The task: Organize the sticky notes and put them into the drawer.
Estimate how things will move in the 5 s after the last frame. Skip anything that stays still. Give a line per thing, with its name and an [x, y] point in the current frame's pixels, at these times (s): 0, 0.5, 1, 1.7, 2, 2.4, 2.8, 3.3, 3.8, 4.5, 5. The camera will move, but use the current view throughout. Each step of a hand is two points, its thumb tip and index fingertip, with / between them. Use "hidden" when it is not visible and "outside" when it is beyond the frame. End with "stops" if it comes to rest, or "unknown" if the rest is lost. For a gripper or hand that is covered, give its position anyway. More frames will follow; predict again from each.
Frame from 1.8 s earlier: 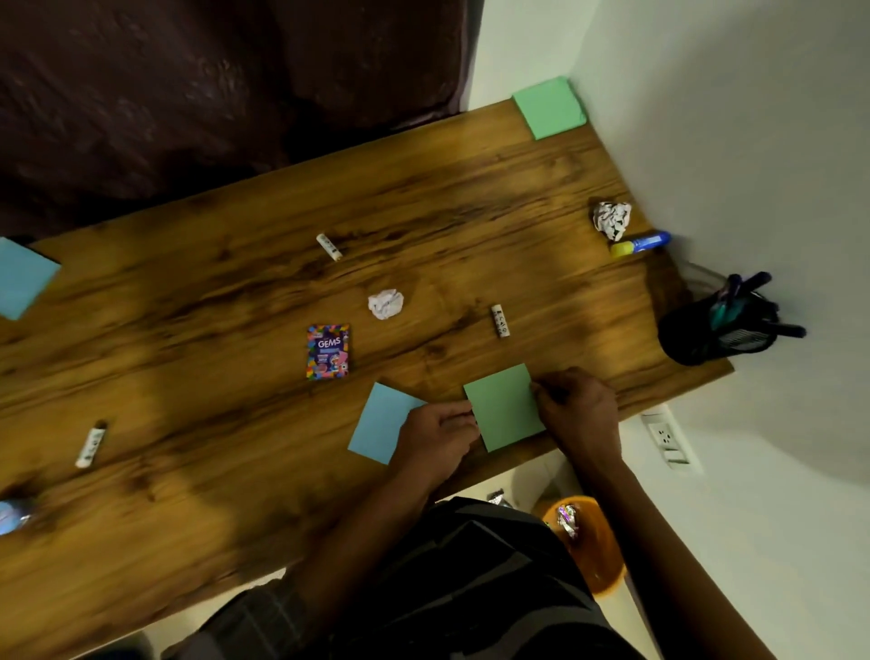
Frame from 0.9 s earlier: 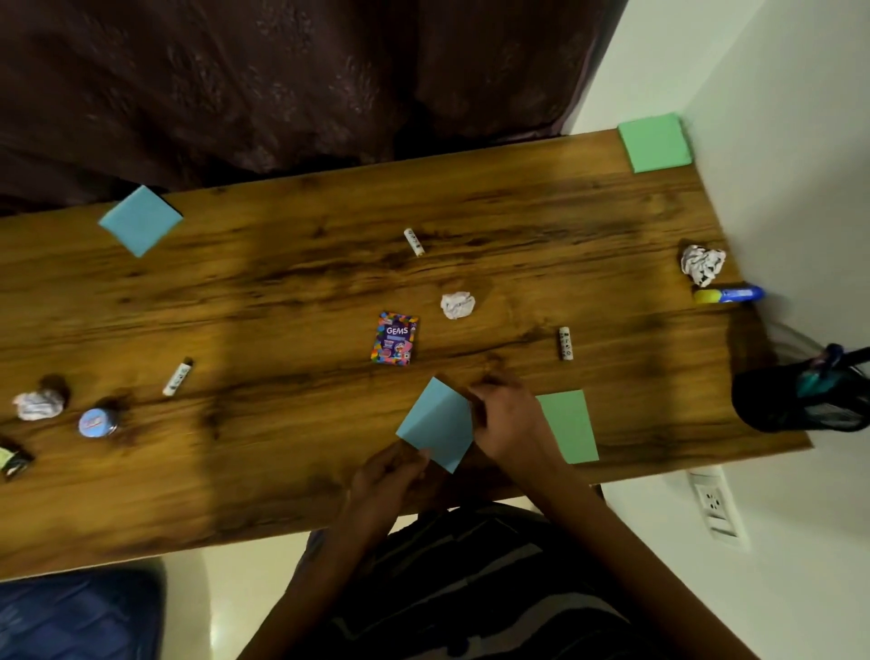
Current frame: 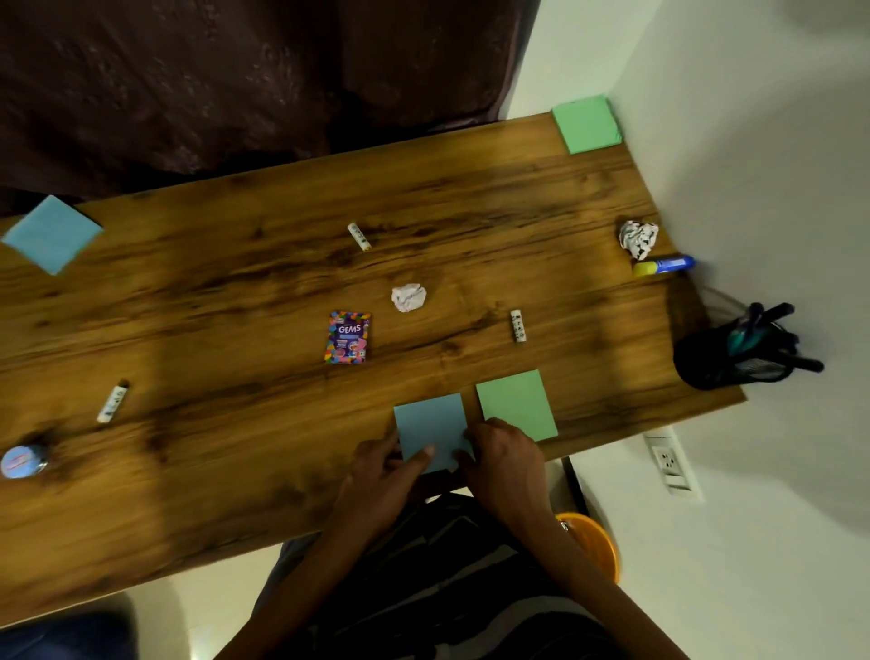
blue sticky note pad: [52, 234] [52, 234] [52, 234] [64, 234] [59, 262] [119, 315] [276, 427] [430, 440] stops
left hand: [437, 440]/[417, 433] [352, 433]/[334, 418] [45, 382]/[56, 365] [31, 245]/[24, 231] [7, 263]/[18, 262] [55, 329]/[58, 315] [229, 436]/[222, 427] [394, 454]/[389, 442] [406, 444]/[402, 430] [392, 449]/[387, 444] [405, 433]/[410, 422]
right hand: [455, 448]/[466, 439] [398, 425]/[411, 406] [124, 382]/[160, 374] [53, 259]/[74, 255] [73, 273]/[80, 277] [131, 323]/[145, 317] [290, 439]/[299, 427] [464, 453]/[469, 438] [474, 439]/[474, 424] [466, 445]/[476, 442] [510, 445]/[518, 436]

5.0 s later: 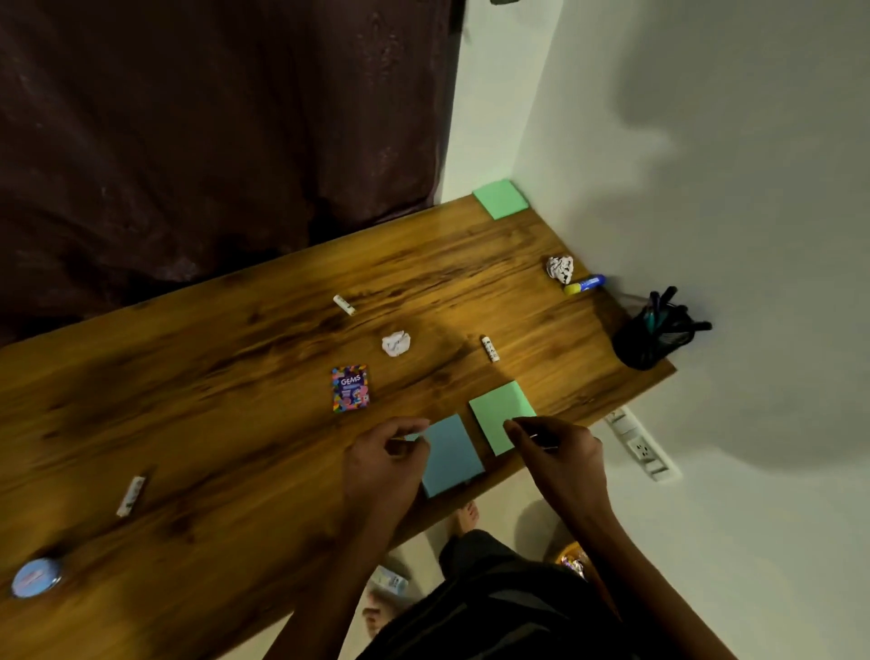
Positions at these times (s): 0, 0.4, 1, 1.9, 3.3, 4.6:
green sticky note pad with curled edge: [500, 199] [500, 199] [499, 200] [500, 235] [505, 424] [504, 423]
left hand: [424, 441]/[428, 427] [461, 301]/[462, 299] [496, 193]/[495, 190] [499, 227]/[482, 220] [505, 418]/[492, 400] [516, 434]/[490, 411]
right hand: [512, 425]/[515, 421] [521, 307]/[520, 307] [493, 229]/[500, 204] [508, 222]/[506, 220] [532, 413]/[531, 401] [532, 403]/[534, 401]

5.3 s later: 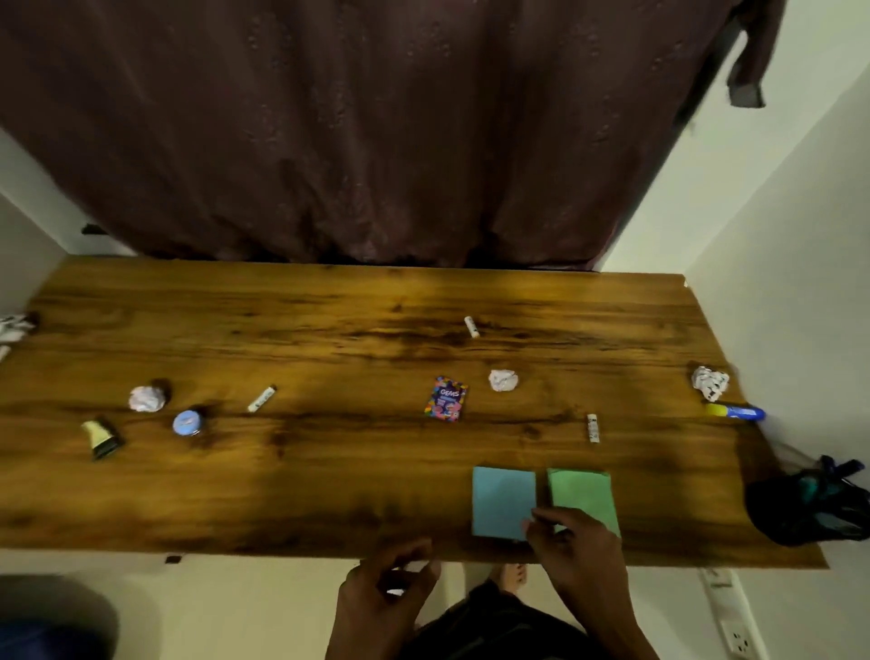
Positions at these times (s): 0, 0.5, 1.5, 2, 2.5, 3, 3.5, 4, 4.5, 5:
white battery: hidden outside outside outside [4, 349] [51, 362] [191, 403] [264, 421] [411, 446] [501, 445]
white battery: [261, 399] [261, 399] [261, 399] [261, 399] [261, 399] [261, 399] [262, 392] [317, 418] [446, 435] [522, 439]
left hand: [435, 579]/[431, 556] [193, 561]/[195, 551] [21, 492]/[33, 486] outside [0, 340]/outside [43, 353]/[31, 344] [195, 387]/[187, 391] [270, 400]/[262, 412] [416, 428]/[408, 439] [509, 424]/[497, 430]
right hand: [523, 528]/[530, 518] [384, 556]/[387, 523] [167, 463]/[167, 443] [69, 421]/[74, 402] [175, 387]/[186, 377] [228, 391]/[222, 388] [243, 389]/[256, 386] [299, 422]/[322, 418] [441, 448]/[446, 434] [519, 436]/[530, 434]

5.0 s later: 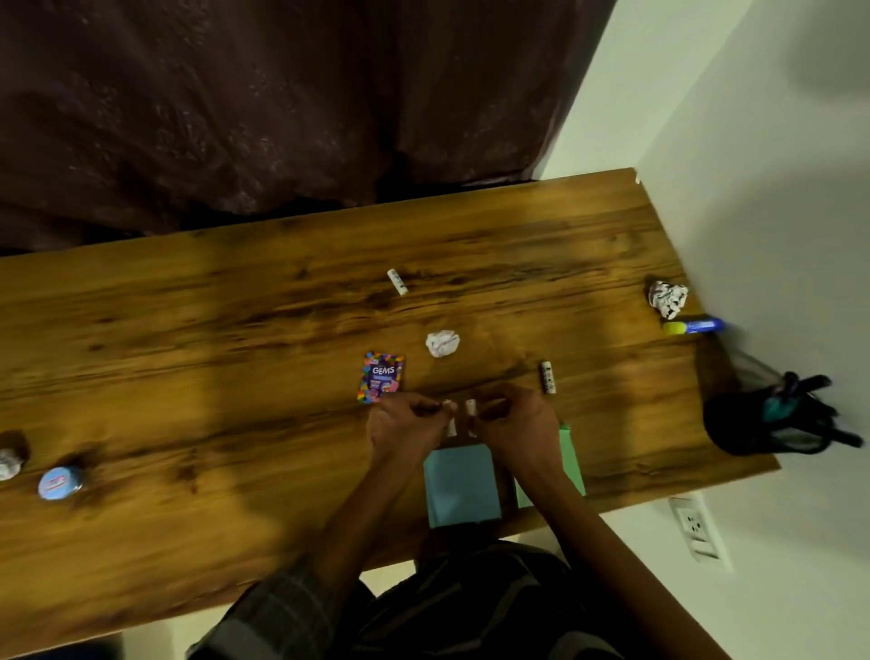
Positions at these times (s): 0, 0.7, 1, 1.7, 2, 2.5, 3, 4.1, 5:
white battery: [397, 282] [397, 282] [397, 282] [397, 282] [400, 284] [407, 302] [422, 416] [450, 424] [451, 422]
white battery: [548, 377] [548, 377] [548, 377] [548, 377] [548, 377] [548, 377] [546, 369] [490, 396] [481, 416]
left hand: [455, 399]/[443, 405] [471, 403]/[454, 413] [463, 398]/[453, 412] [398, 344]/[395, 351] [401, 261]/[385, 283] [415, 290]/[402, 292] [430, 407]/[417, 404] [447, 417]/[440, 412] [448, 413]/[440, 411]
right hand: [467, 414]/[480, 406] [473, 411]/[484, 411] [488, 411]/[491, 415] [560, 373]/[569, 368] [563, 384]/[572, 379] [571, 372]/[575, 367] [541, 369]/[545, 356] [495, 397]/[514, 403] [491, 422]/[490, 401]

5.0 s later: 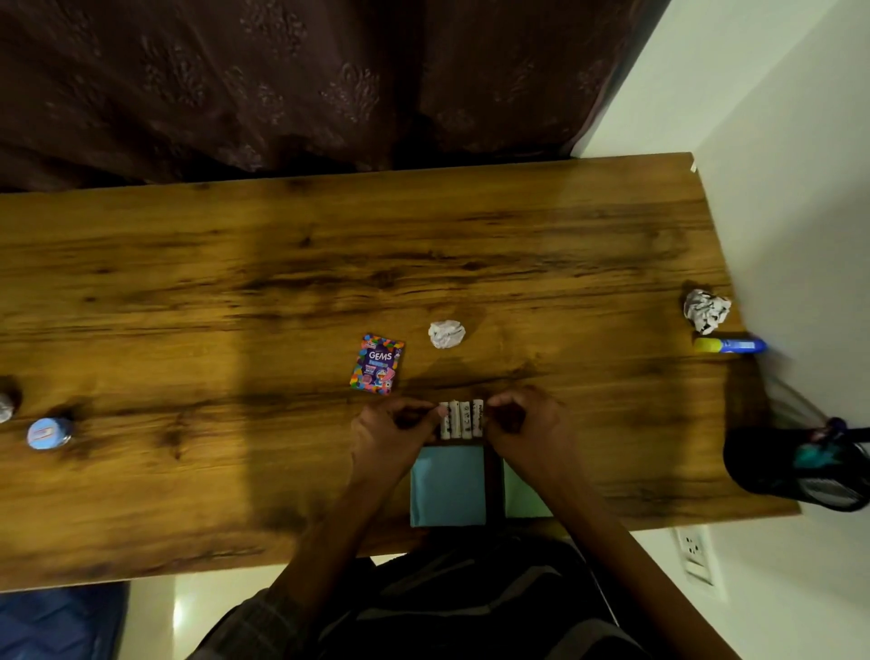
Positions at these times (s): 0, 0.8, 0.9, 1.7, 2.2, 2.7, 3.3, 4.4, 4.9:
white battery: [466, 419] [466, 406] [474, 402] [462, 413] stops
white battery: [477, 418] [475, 417] [475, 416] [474, 409] [496, 415] [469, 410] [470, 409] hidden [472, 413]
small jar with blue lid: [48, 433] [48, 433] [48, 433] [48, 433] [48, 433] [48, 433] [48, 433] [48, 433] [83, 427]
left hand: [442, 411]/[434, 407] [433, 409]/[429, 409] [432, 411]/[429, 410] [433, 410]/[429, 408] [436, 414]/[430, 409] [436, 416]/[430, 409] [384, 411]/[379, 411] [22, 460]/outside [88, 442]/[63, 419]
right hand: [486, 426]/[489, 404] [457, 433]/[465, 383] [463, 418]/[471, 384] [458, 417]/[475, 442] [483, 409]/[489, 401] [471, 411]/[468, 402] [455, 406]/[467, 394] [22, 452]/[40, 415] [67, 454]/[90, 423]

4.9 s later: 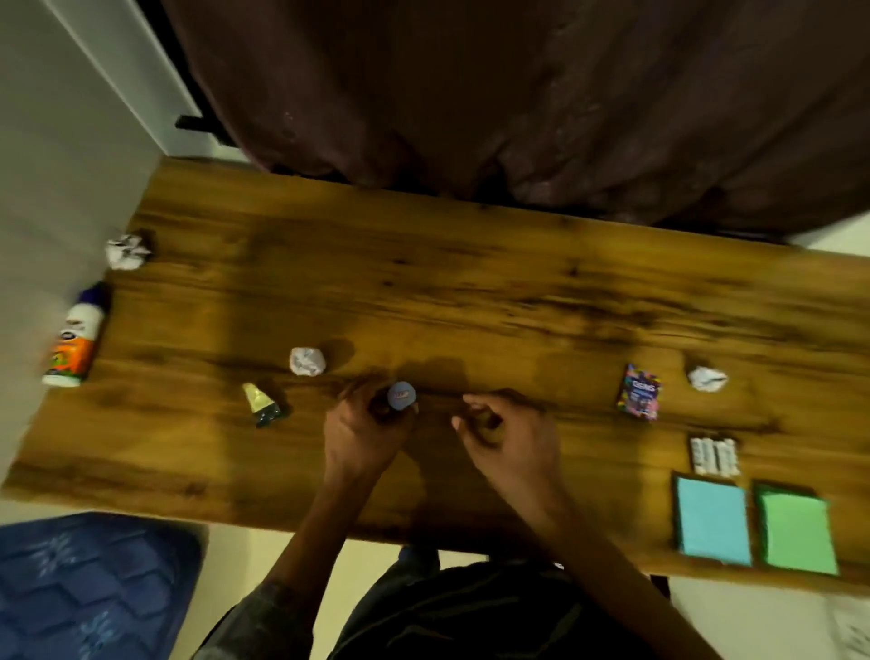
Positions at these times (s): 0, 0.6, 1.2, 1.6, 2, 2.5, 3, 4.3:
small jar with blue lid: [401, 396] [676, 460] [800, 466] [771, 459] [768, 458] [768, 458] hidden hidden
white and orange glue bottle: [76, 337] [76, 337] [76, 337] [76, 337] [76, 337] [76, 337] [76, 337] [144, 321]
left hand: [412, 411]/[393, 385] [679, 493]/[673, 455] [752, 477]/[749, 395] [718, 463]/[699, 409] [702, 461]/[703, 430] [586, 432]/[563, 405] [205, 425]/[177, 412] [144, 349]/[119, 349]
right hand: [454, 418]/[462, 395] [672, 467]/[690, 446] [793, 472]/[804, 456] [767, 468]/[772, 445] [762, 448]/[766, 425] [612, 435]/[611, 389] [249, 448]/[254, 401] [170, 325]/[192, 325]

